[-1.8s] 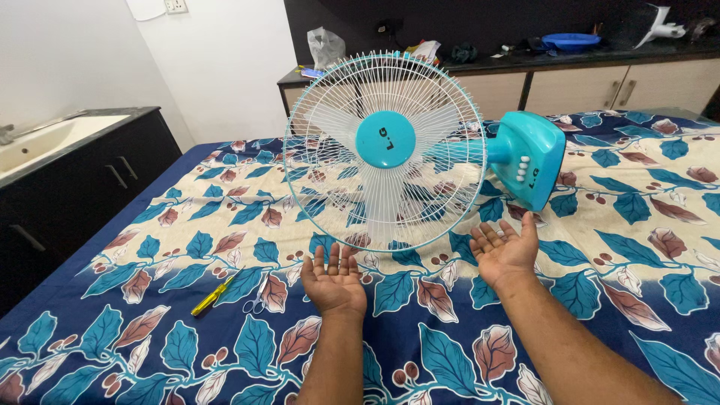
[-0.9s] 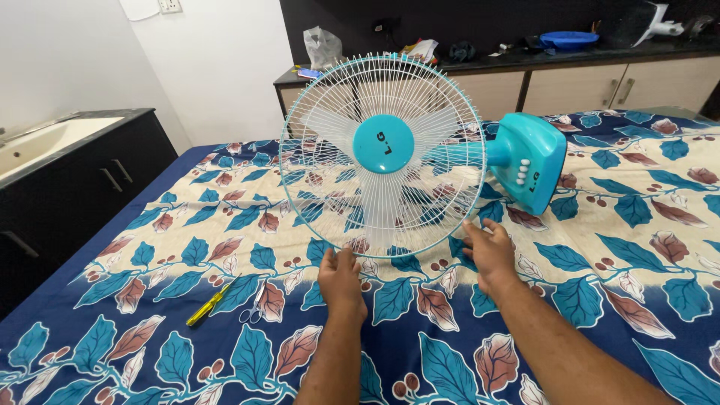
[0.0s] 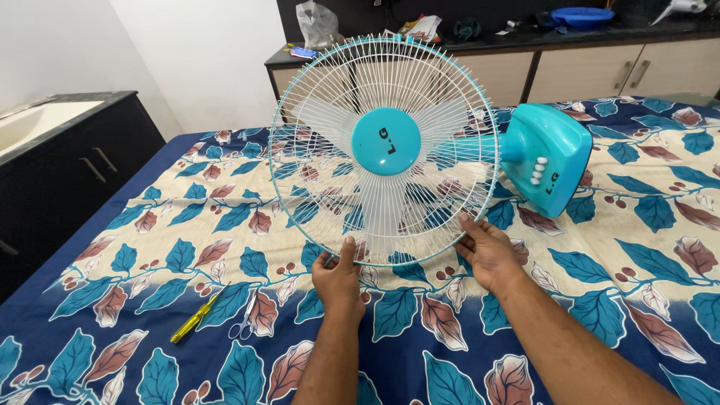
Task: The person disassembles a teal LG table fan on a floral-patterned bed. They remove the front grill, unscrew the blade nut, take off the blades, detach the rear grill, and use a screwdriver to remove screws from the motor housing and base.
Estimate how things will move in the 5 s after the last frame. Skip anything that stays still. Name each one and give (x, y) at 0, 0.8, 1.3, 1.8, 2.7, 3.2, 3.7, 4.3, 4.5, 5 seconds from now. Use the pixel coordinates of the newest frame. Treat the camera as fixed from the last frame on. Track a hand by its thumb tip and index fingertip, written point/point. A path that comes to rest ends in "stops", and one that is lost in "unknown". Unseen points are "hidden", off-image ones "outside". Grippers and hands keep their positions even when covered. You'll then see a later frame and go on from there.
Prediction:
left hand: (350, 240)/(332, 252) (350, 238)/(334, 254) (352, 239)/(340, 253) (345, 237)/(335, 253) (355, 246)/(309, 239) (349, 261)/(311, 245) (361, 270)/(305, 245) (329, 267)/(322, 251) (294, 262)/(314, 255) (272, 268)/(305, 260)
right hand: (464, 217)/(465, 222) (461, 217)/(464, 220) (462, 218)/(462, 224) (463, 225)/(472, 220) (477, 214)/(484, 203) (438, 259)/(481, 211) (443, 262)/(492, 204) (493, 217)/(492, 221) (486, 226)/(479, 219) (487, 240)/(484, 203)

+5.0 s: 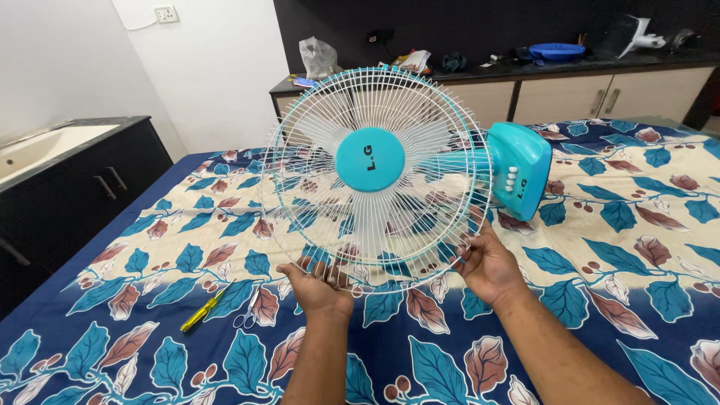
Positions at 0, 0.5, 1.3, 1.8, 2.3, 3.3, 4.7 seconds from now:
white wire front grill with teal LG cap: (370, 161) (394, 195) (481, 238) (450, 277) (494, 268) (281, 239) (217, 240)
left hand: (279, 267)/(308, 260) (255, 276)/(297, 266) (370, 303)/(323, 282) (345, 340)/(311, 305) (241, 286)/(293, 287) (188, 344)/(204, 309) (253, 249)/(279, 251)
right hand: (471, 241)/(469, 209) (529, 200)/(494, 203) outside/(633, 201) (621, 187)/(586, 194) outside/(718, 167) (375, 252)/(384, 219) (364, 268)/(360, 267)

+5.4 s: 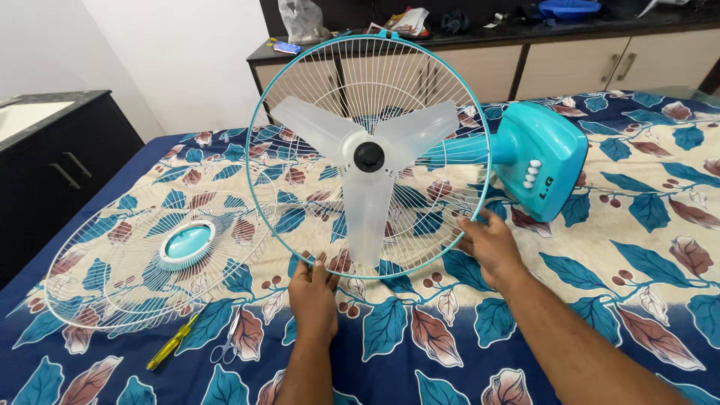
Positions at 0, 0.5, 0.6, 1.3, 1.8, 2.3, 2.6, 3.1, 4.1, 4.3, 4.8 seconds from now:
black round blade nut: (369, 158) (369, 158) (369, 158) (369, 158) (369, 158) (369, 158) (390, 150) (390, 157) (390, 167) stops
translucent three-blade propeller: (369, 163) (369, 163) (369, 163) (369, 163) (369, 163) (393, 161) (388, 154) (386, 158) stops
teal LG table fan body with rear grill: (433, 153) (436, 154) (439, 154) (465, 166) (464, 157) stops
left hand: (320, 264)/(320, 252) (335, 264)/(325, 247) (336, 265)/(326, 246) (332, 269)/(328, 267) (319, 267)/(286, 262) (403, 244)/(356, 217) (410, 259)/(364, 219) (409, 267)/(362, 221) (412, 265)/(362, 223) (412, 265)/(362, 220) (420, 268)/(367, 222)
right hand: (461, 220)/(469, 211) (458, 236)/(458, 206) (460, 238)/(461, 207) (480, 249)/(496, 234) (469, 238)/(491, 216) (414, 211)/(430, 185) (383, 195)/(408, 162) (383, 183)/(399, 161) (388, 189)/(392, 162) (383, 187)/(394, 162) (381, 198)/(397, 163)

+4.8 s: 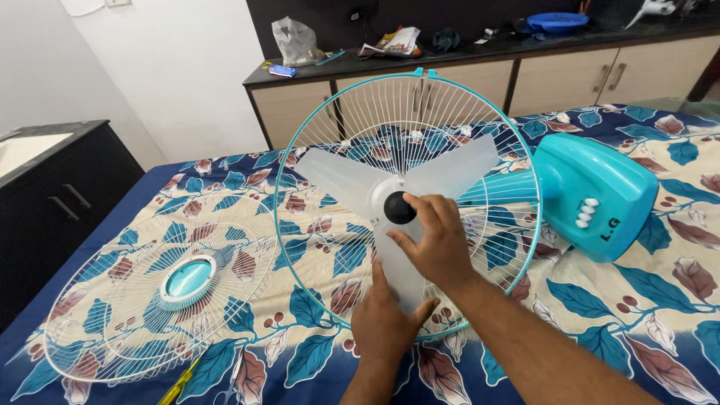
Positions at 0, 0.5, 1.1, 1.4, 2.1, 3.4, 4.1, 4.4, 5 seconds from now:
translucent three-blade propeller: (394, 206) (407, 203) (407, 198) (407, 197) (411, 199) (400, 199) stops
left hand: (433, 307)/(376, 258) (414, 285)/(407, 271) (414, 217)/(403, 191) (417, 213)/(396, 205) (417, 201)/(392, 209) (354, 231)/(331, 207) (400, 293)/(368, 266) (398, 295)/(372, 269) (396, 298)/(372, 275)
right hand: (390, 236)/(407, 200) (484, 234)/(489, 210) (467, 246)/(488, 205) (465, 247)/(485, 206) (449, 269)/(480, 234) (456, 232)/(465, 211) (402, 263)/(420, 187) (395, 258)/(413, 189) (419, 242)/(436, 218)

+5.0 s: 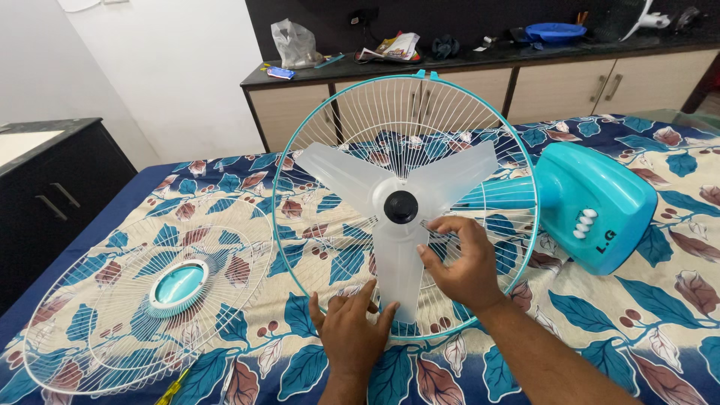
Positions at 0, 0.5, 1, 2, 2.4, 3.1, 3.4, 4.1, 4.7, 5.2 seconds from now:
black round blade nut: (401, 207) (401, 207) (401, 207) hidden hidden (450, 338) (419, 338) (242, 376) outside outside
left hand: (395, 307)/(371, 282) (394, 304)/(372, 283) (392, 305)/(374, 285) (390, 301)/(374, 286) (390, 304)/(374, 292) (445, 346)/(432, 313) (427, 339)/(425, 319) (222, 375)/(226, 373) outside (194, 366)/(187, 365)
right hand: (420, 250)/(438, 226) (429, 251)/(440, 232) (414, 247)/(423, 218) (390, 321)/(403, 286) (400, 358)/(407, 335) (455, 283)/(446, 295) (439, 291)/(430, 301) (270, 375)/(268, 362) (241, 392)/(242, 389) (290, 367)/(289, 366)

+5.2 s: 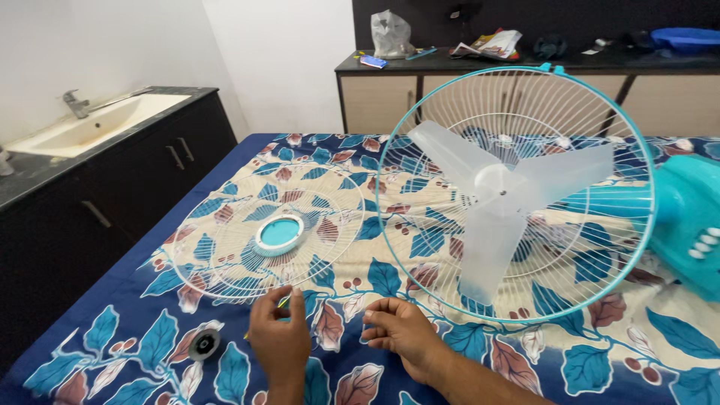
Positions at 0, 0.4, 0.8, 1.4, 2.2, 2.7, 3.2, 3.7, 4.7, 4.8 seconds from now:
translucent three-blade propeller: (501, 192) (501, 192) (501, 192) (495, 187) (498, 187) (498, 180) (434, 205) (318, 223) (260, 232) (260, 232)
left hand: (296, 292)/(289, 290) (415, 262)/(414, 263) (469, 223)/(445, 216) (488, 192)/(466, 202) (480, 195)/(480, 199) (481, 194)/(482, 184) (423, 221)/(420, 215) (316, 238)/(317, 233) (283, 291)/(280, 304) (278, 300)/(273, 310)
right hand: (369, 313)/(367, 313) (456, 288)/(452, 290) (508, 260)/(506, 261) (511, 205)/(509, 202) (516, 210)/(516, 193) (512, 225)/(496, 206) (465, 255)/(456, 234) (377, 292)/(364, 266) (319, 294)/(315, 284) (324, 299)/(321, 292)

